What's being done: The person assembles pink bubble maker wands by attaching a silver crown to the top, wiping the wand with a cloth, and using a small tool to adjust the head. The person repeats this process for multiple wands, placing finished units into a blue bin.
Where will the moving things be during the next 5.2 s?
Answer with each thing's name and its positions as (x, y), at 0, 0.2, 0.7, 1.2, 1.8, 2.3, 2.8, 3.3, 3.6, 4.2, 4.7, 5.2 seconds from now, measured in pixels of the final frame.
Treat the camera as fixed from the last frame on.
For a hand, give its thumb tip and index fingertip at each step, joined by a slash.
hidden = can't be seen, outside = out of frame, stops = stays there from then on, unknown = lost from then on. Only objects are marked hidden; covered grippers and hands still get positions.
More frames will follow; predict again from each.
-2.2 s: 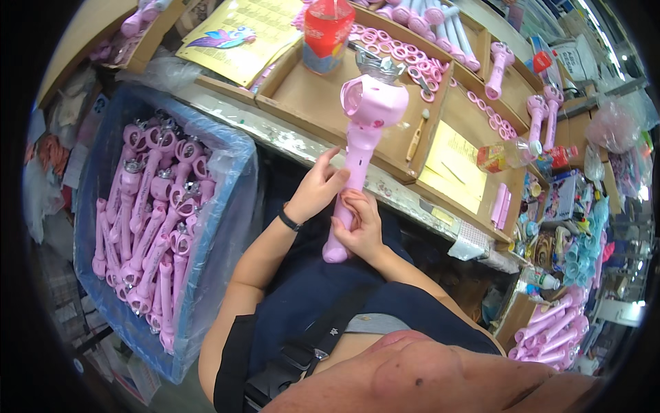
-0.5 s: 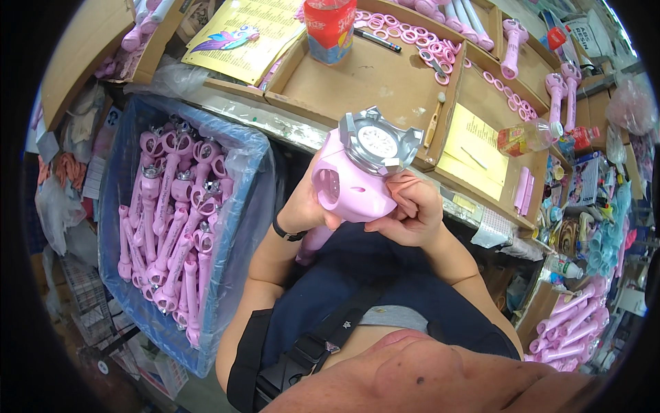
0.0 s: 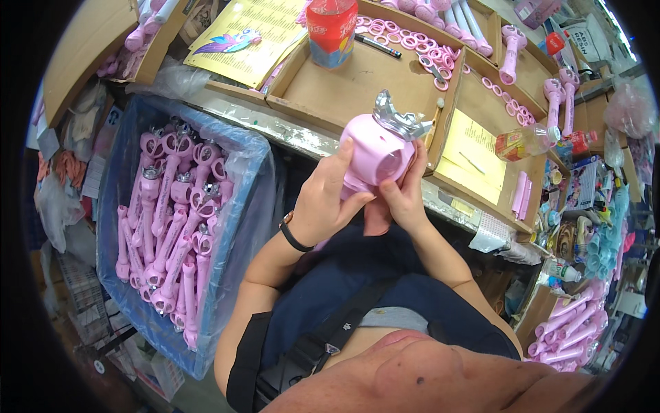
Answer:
pink wand with silver crown: (359, 184) (357, 197) (341, 186) (339, 188) (345, 192) (340, 203) (340, 204) (338, 200) (337, 200) (335, 205) (336, 201) (343, 206)
salmon-orange cloth: (378, 215) (379, 220) (380, 147) (378, 140) (379, 150) (385, 145) (401, 161) (414, 188) (388, 151) (401, 166) (419, 104) (419, 104)
thin dark metal blade tool: hidden hidden hidden hidden hidden hidden hidden hidden hidden hidden (454, 210) (445, 185)
left hand: (371, 194)/(345, 138) (349, 178)/(351, 134) (336, 148)/(363, 161) (333, 146)/(352, 153) (346, 141)/(364, 153) (348, 137)/(371, 159) (342, 148)/(367, 165) (338, 153)/(364, 164) (336, 155)/(362, 164) (337, 155)/(361, 173) (335, 158)/(357, 163) (349, 164)/(362, 170)
right hand: (380, 179)/(410, 133) (390, 183)/(409, 139) (368, 174)/(373, 148) (372, 163)/(367, 140) (379, 163)/(370, 142) (383, 158)/(372, 141) (397, 148)/(388, 127) (407, 158)/(412, 124) (373, 178)/(376, 144) (392, 170)/(390, 156) (448, 204)/(451, 196) (442, 193)/(446, 185)

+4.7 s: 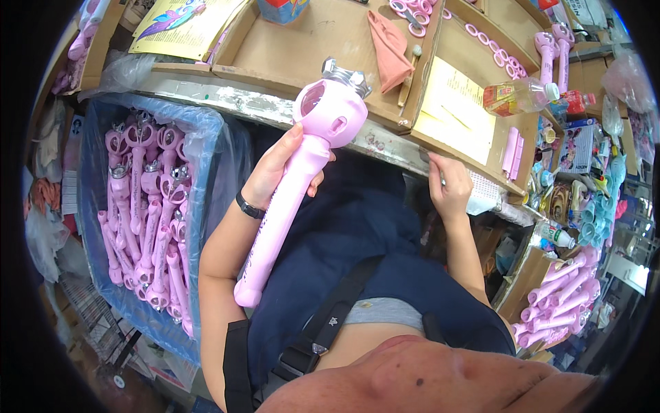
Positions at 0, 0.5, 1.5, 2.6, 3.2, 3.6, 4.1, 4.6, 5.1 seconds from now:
pink wand with silver crown: (299, 173) (307, 179) (309, 178) (308, 175) (312, 183) (248, 170) (259, 167) (277, 173) (284, 174)
thin dark metal blade tool: (437, 171) (426, 146) (397, 126) hidden (423, 155) hidden hidden hidden hidden
slim silver pick tool: (455, 118) (455, 118) (455, 118) (455, 118) (455, 118) (451, 111) (378, 152) (320, 144) (347, 136)
left hand: (291, 125)/(320, 127) (307, 131)/(326, 134) (311, 133)/(326, 132) (309, 136)/(320, 128) (316, 156)/(320, 134) (204, 156)/(259, 119) (223, 122)/(277, 116) (244, 127)/(291, 116) (260, 130)/(267, 97)
right hand: (430, 165)/(434, 155) (422, 155)/(427, 146) (381, 130)/(391, 125) (420, 136)/(429, 132) (418, 167)/(428, 154) (436, 109)/(450, 96) (371, 154)/(380, 144) (332, 150)/(338, 144) (338, 143)/(340, 139)

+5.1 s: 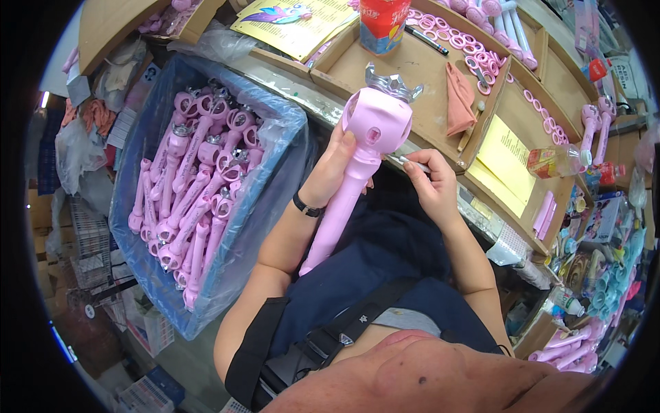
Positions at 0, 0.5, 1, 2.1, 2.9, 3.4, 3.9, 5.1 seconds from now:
pink wand with silver crown: (355, 178) (359, 172) (344, 164) (355, 165) (302, 156) (294, 164) (278, 169) (275, 173)
slim silver pick tool: (412, 163) (398, 158) (393, 153) (403, 158) (480, 180) stops
left hand: (350, 133)/(356, 110) (356, 137)/(363, 116) (324, 117)/(368, 130) (349, 139)/(356, 128) (312, 165)/(317, 140) (294, 165)/(310, 142) (230, 158)/(279, 126) (227, 163)/(271, 121)
right hand: (405, 166)/(407, 163) (406, 166)/(412, 161) (396, 161)/(404, 156) (398, 160)/(399, 155) (508, 140)/(515, 134) (508, 135)/(511, 127) (506, 135)/(510, 129) (505, 166)/(511, 158)

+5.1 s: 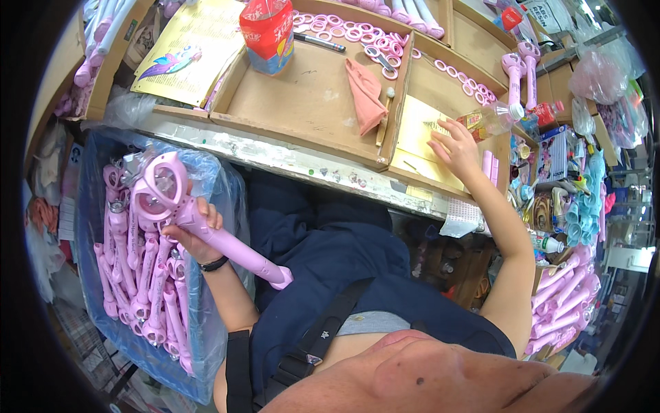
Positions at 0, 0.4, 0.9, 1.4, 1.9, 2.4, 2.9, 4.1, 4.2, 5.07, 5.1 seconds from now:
pink wand with silver crown: (206, 229) (223, 201) (244, 217) (247, 213) (249, 213) (225, 214) (260, 122) (287, 151) (288, 151) (269, 178) (269, 178)
clear printed label sticker: (437, 128) (488, 152) (322, 194) (326, 190) (326, 188) (320, 214) (297, 172) (315, 199) (316, 199) (310, 221) (310, 221)
left hand: (161, 236)/(187, 179) (191, 253)/(180, 188) (222, 254)/(206, 200) (219, 250)/(210, 195) (220, 251)/(212, 196) (185, 263)/(194, 162) (247, 149)/(252, 121) (289, 154)/(300, 132) (291, 157)/(299, 136) (217, 162)/(258, 105) (205, 163)/(253, 100)
right hand: (433, 142)/(436, 134) (495, 161)/(501, 162) (340, 183)/(344, 178) (342, 183)/(348, 178) (339, 181)/(347, 178) (355, 226)/(344, 191) (300, 206)/(310, 178) (313, 233)/(319, 207) (314, 235)/(321, 209) (320, 252)/(320, 227) (321, 254)/(319, 229)

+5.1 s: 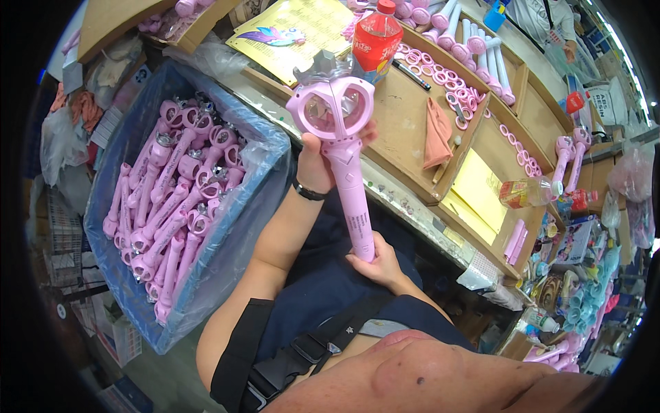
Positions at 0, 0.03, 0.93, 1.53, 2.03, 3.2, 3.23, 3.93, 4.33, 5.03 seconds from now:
pink wand with silver crown: (346, 170) (347, 170) (369, 151) (545, 99) (536, 100) (534, 108) stops
pink wand with silver crown: (177, 154) (177, 154) (177, 154) (177, 154) (178, 155) (402, 165) (405, 165) (424, 177) (427, 191) (437, 158)
salmon-orange cloth: (437, 135) (437, 135) (437, 135) (437, 135) (437, 135) (478, 136) (476, 136) (441, 145) (452, 166) (383, 217)
left hand: (310, 137)/(356, 106) (299, 134)/(352, 101) (336, 107)/(313, 78) (276, 217)/(276, 212) (177, 179)/(171, 176) (377, 230)/(383, 218) (385, 228)/(391, 218) (396, 250)/(398, 235) (389, 252)/(393, 229) (356, 188)/(375, 178)
right hand: (349, 258)/(357, 236) (349, 261)/(356, 237) (385, 235)/(401, 205) (529, 98)/(533, 113) (521, 111)/(530, 111) (495, 129)/(490, 125) (497, 131)/(492, 126) (445, 135)/(423, 124) (458, 158)/(431, 149) (363, 214)/(377, 196)

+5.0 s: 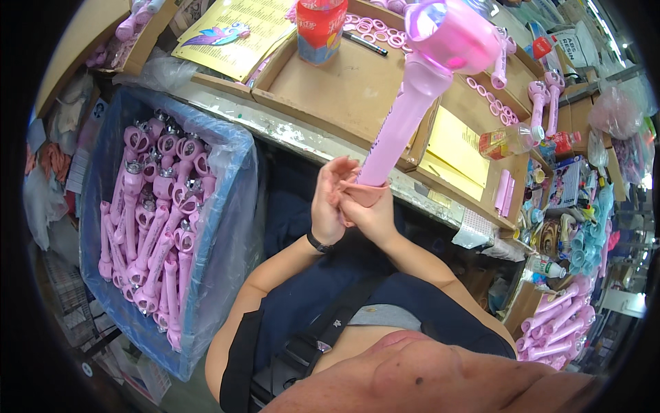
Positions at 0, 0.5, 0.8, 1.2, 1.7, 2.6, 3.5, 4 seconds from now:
pink wand with silver crown: (404, 122) (312, 137) (282, 137) (270, 143) (301, 149) (351, 171) (323, 181) (331, 166)
salmon-orange cloth: (361, 194) (346, 214) (353, 211) (370, 203) (412, 155) (416, 109) (481, 128) (373, 130)
left hand: (327, 170)/(345, 155) (337, 141)/(332, 131) (308, 133)/(298, 123) (281, 129)/(263, 109) (326, 153)/(287, 110) (355, 192)/(327, 141) (342, 176)/(334, 144) (345, 168)/(298, 124)
right hand: (340, 195)/(351, 173) (334, 216)/(346, 195) (340, 214)/(351, 185) (370, 184)/(348, 196) (413, 170)/(400, 147) (403, 96)/(400, 84) (518, 137)/(505, 113) (375, 131)/(401, 104)

